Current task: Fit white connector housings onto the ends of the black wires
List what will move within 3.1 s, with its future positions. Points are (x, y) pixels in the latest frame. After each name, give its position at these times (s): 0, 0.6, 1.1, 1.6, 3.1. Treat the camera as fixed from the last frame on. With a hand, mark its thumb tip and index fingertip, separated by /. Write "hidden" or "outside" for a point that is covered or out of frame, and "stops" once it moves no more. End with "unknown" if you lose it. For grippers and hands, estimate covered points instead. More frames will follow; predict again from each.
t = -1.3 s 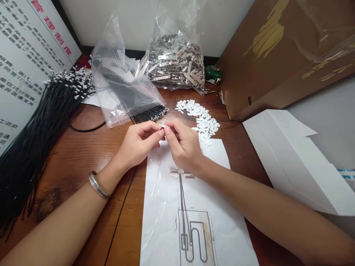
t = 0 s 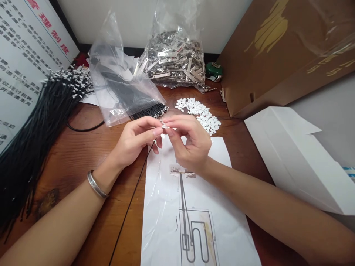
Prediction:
thin black wire: (135, 191) (135, 191) (134, 188) (110, 142) hidden
small white connector housing: (164, 126) (163, 128) (171, 116) hidden hidden
left hand: (165, 130)/(163, 132) (168, 134)/(163, 135) (166, 132)/(168, 131) (134, 96)/(143, 130) (133, 115)/(131, 123)
right hand: (167, 129)/(163, 129) (166, 130)/(163, 130) (173, 118)/(172, 119) (195, 103)/(192, 108) (172, 118)/(175, 114)

